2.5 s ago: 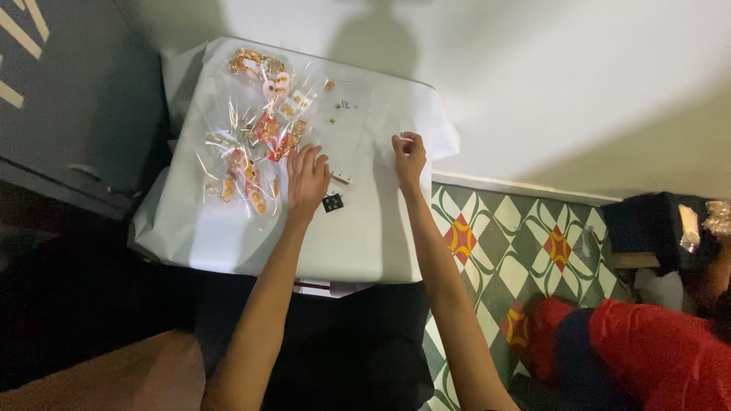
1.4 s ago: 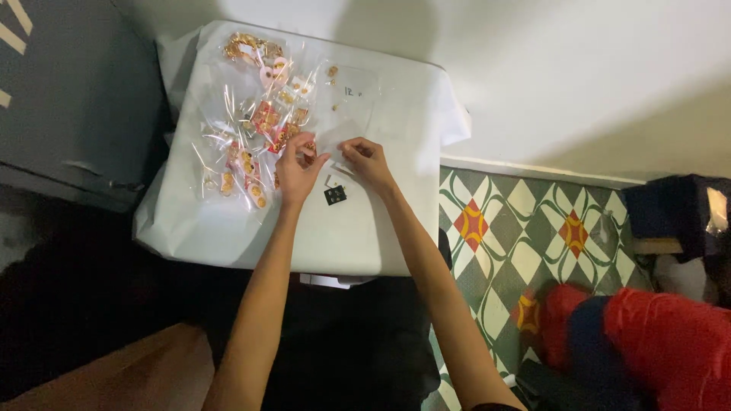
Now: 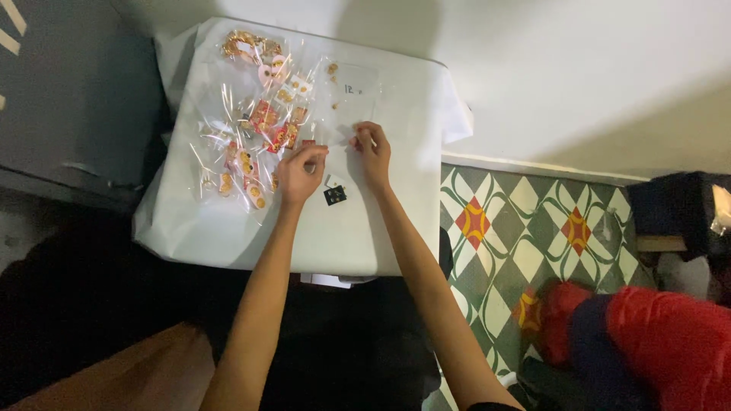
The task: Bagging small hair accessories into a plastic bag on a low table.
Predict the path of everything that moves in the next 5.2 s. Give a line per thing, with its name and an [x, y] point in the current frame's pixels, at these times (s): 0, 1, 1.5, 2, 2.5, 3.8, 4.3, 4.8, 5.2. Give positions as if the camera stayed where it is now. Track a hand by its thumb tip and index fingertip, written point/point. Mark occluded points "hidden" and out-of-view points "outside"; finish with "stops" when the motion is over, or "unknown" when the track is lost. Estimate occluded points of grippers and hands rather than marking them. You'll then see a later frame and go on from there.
white card with gold accessories: [356, 142] [346, 141] [349, 133] [346, 136] [347, 138] [344, 133] [345, 133] [345, 134] [345, 141]
small clear plastic bag: [326, 144] [324, 158] stops
right hand: [364, 129]/[359, 125] [336, 144]/[341, 131] [349, 133]/[356, 120] [345, 137]/[345, 128] [343, 138]/[342, 132] [338, 141]/[338, 125] [342, 133]/[342, 119] [340, 139]/[346, 123] [340, 145]/[344, 134]

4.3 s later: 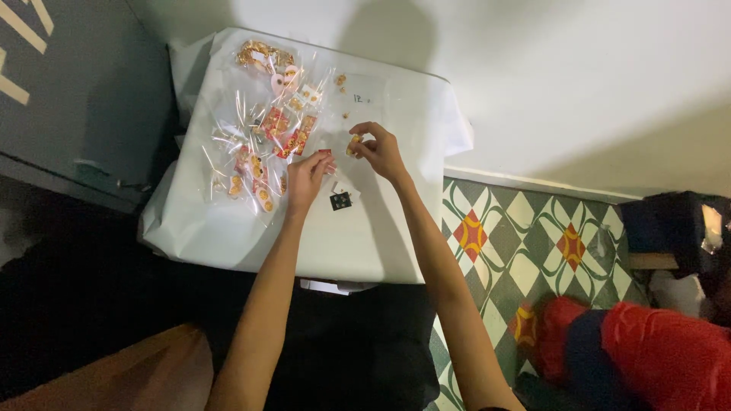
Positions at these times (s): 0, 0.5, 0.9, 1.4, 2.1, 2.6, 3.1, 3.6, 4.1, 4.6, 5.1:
white card with gold accessories: [354, 144] [354, 145] [354, 152] [349, 156] [347, 154] [343, 155] [341, 154] [336, 159] stops
left hand: [329, 159]/[335, 162] [327, 156]/[333, 158] [331, 157]/[332, 155] [335, 160]/[331, 157] [331, 157]/[327, 153] [335, 160]/[329, 154] [339, 159]/[328, 149] [343, 165]/[334, 150] stops
right hand: [350, 144]/[351, 131] [349, 149]/[355, 135] [348, 155]/[353, 145] [350, 158]/[352, 149] [351, 152]/[353, 150] [351, 149]/[350, 149] [350, 151]/[346, 145] [343, 145]/[340, 149] [342, 151]/[343, 151] [343, 145]/[344, 143] [339, 148]/[342, 150]

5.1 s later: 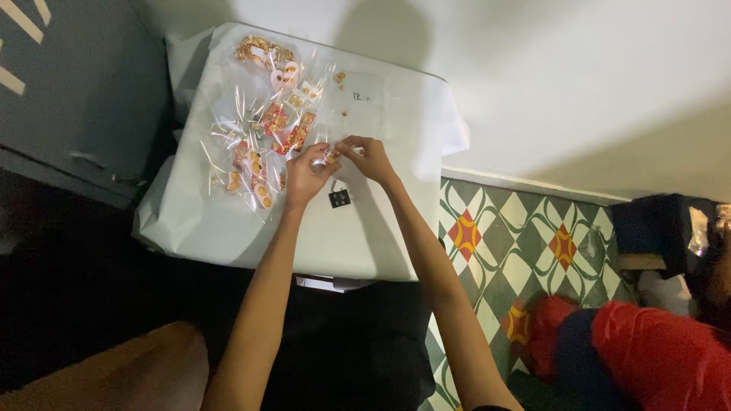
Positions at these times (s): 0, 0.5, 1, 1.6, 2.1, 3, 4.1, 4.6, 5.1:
small clear plastic bag: hidden hidden hidden hidden hidden [396, 114] [404, 126] [326, 153] [331, 148]
left hand: [341, 167]/[328, 146] [340, 165]/[326, 146] [339, 160]/[325, 144] [339, 159]/[323, 144] [339, 152]/[312, 133] [325, 150]/[314, 138] [325, 148]/[313, 141] [334, 158]/[317, 140] [334, 155]/[319, 145]
right hand: [336, 145]/[339, 148] [340, 138]/[344, 148] [339, 142]/[343, 148] [337, 148]/[346, 127] [329, 142]/[338, 120] [392, 119]/[394, 111] [404, 128]/[408, 126] [344, 144]/[340, 151] [344, 142]/[345, 144]

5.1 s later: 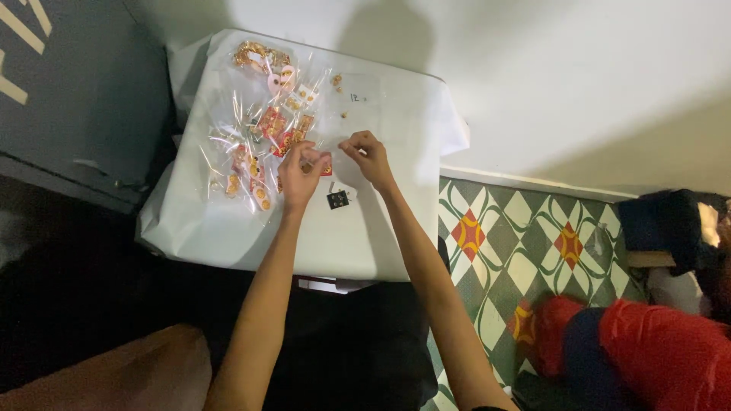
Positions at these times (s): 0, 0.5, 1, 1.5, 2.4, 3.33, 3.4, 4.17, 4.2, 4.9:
long red card with gold accessories: [347, 193] [347, 193] [347, 193] [347, 193] [350, 189] [352, 163] [358, 159] [361, 134] [361, 134] [337, 153]
left hand: [331, 156]/[316, 146] [313, 152]/[314, 154] [330, 155]/[319, 152] [309, 150]/[310, 147] [323, 155]/[315, 150] [321, 152]/[319, 148] [322, 152]/[319, 148] [327, 156]/[324, 152] stops
right hand: [341, 143]/[342, 145] [347, 147]/[346, 145] [350, 148]/[349, 143] [329, 174]/[332, 162] [349, 187]/[351, 178] [358, 162]/[359, 156] [362, 157]/[362, 152] [372, 136]/[374, 125] [372, 134]/[374, 124] [349, 147]/[345, 137]

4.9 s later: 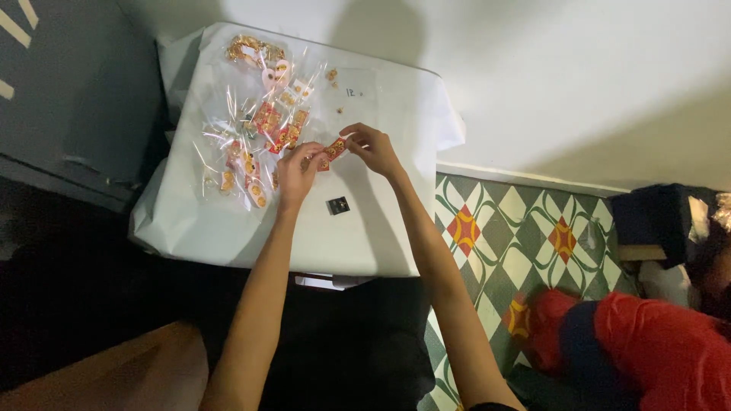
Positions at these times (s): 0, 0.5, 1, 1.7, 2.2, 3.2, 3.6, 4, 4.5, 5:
long red card with gold accessories: [335, 150] [333, 159] [325, 161] [323, 157] [321, 154] [320, 152] [321, 151] [320, 152] [318, 151] [332, 147]
left hand: [326, 154]/[323, 148] [326, 155]/[322, 147] [328, 155]/[320, 147] [333, 161]/[322, 146] [331, 160]/[323, 149] [324, 154]/[310, 143] [328, 159]/[308, 143] [330, 158]/[310, 143] [327, 155]/[308, 142] [332, 163]/[328, 158]
right hand: [347, 144]/[343, 133] [348, 151]/[344, 145] [331, 144]/[333, 156] [335, 130]/[333, 137] [336, 130]/[333, 135] [326, 138]/[331, 138] [335, 131]/[341, 138] [334, 134]/[338, 141] [334, 146]/[344, 124] [350, 142]/[355, 131]

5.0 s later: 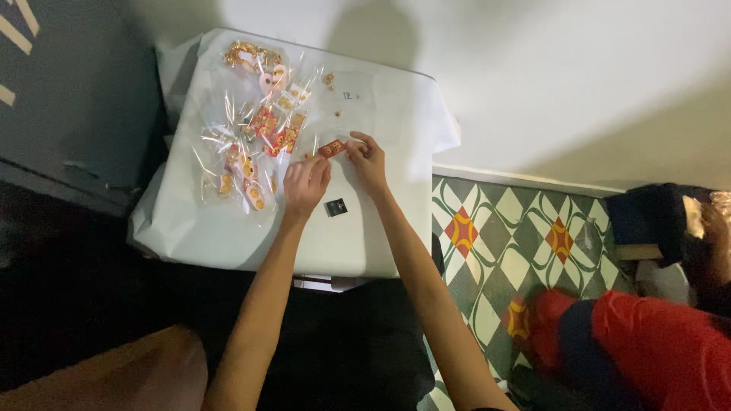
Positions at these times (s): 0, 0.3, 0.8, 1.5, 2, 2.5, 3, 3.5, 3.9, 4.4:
left hand: [331, 164]/[327, 159] [304, 148]/[310, 160] [359, 201]/[359, 183] [339, 156]/[323, 135] [327, 152]/[312, 130] [316, 149]/[317, 131] [313, 151]/[317, 133] [322, 153]/[314, 133] [329, 155]/[319, 137] [331, 155]/[322, 143]
right hand: [349, 144]/[353, 133] [347, 144]/[359, 133] [353, 144]/[361, 140] [354, 141]/[365, 133] [344, 147]/[354, 130] [350, 142]/[343, 134] [345, 147]/[343, 143] [349, 137]/[352, 134] [342, 146]/[337, 138] [340, 144]/[340, 136]

